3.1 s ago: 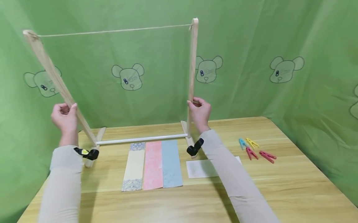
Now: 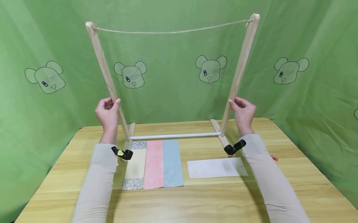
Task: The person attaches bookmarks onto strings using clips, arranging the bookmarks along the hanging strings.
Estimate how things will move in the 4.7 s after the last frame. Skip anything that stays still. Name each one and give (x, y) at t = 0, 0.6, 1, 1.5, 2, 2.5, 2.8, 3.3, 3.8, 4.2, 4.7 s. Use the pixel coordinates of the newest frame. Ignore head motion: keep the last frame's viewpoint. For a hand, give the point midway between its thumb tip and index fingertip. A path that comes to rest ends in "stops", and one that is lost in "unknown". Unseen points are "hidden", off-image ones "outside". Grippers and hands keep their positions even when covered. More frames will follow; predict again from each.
left hand: (127, 99) (127, 109) (128, 129) (132, 148) (135, 164) (139, 168) (140, 168) (140, 168) (139, 170) (138, 172) (136, 172)
right hand: (239, 99) (245, 108) (252, 118) (257, 126) (264, 133) (273, 141) (277, 149) (277, 156) (276, 158) (277, 159) (279, 159)

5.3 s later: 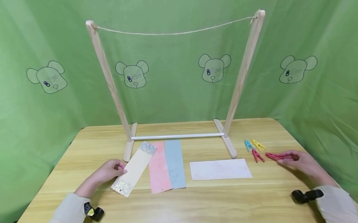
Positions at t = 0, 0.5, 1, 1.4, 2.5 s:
cream bookmark with patterned ends: (135, 168) (132, 163) (139, 151) (148, 142) (144, 122)
red clothespin: (275, 157) (274, 146) (260, 134) (248, 126) (212, 105)
left hand: (136, 170) (132, 165) (139, 157) (147, 149) (145, 132)
right hand: (286, 158) (286, 146) (273, 134) (261, 125) (224, 100)

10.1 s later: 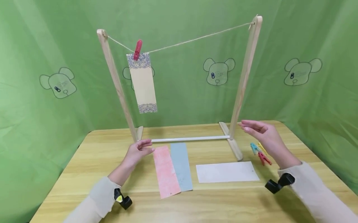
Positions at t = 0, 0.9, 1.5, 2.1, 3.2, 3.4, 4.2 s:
pink bookmark: (166, 172) (166, 172) (165, 171) (156, 168) (152, 167) (151, 166) (149, 162)
red clothespin: (263, 158) (263, 158) (263, 158) (263, 158) (263, 157) (264, 156) (246, 140)
left hand: (162, 144) (168, 158) (169, 160) (164, 164) (157, 163) (157, 160) (154, 155)
right hand: (250, 125) (274, 144) (285, 148) (277, 156) (274, 162) (274, 160) (260, 137)

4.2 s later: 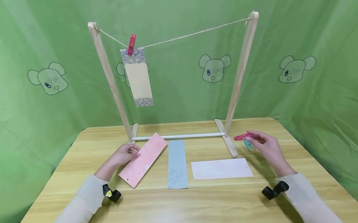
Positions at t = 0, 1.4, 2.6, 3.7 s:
pink bookmark: (144, 160) (161, 132) (164, 107) (165, 93)
red clothespin: (242, 137) (211, 104) (189, 63) (165, 32)
left hand: (150, 153) (162, 132) (165, 110) (167, 98)
right hand: (255, 134) (218, 100) (198, 57) (175, 26)

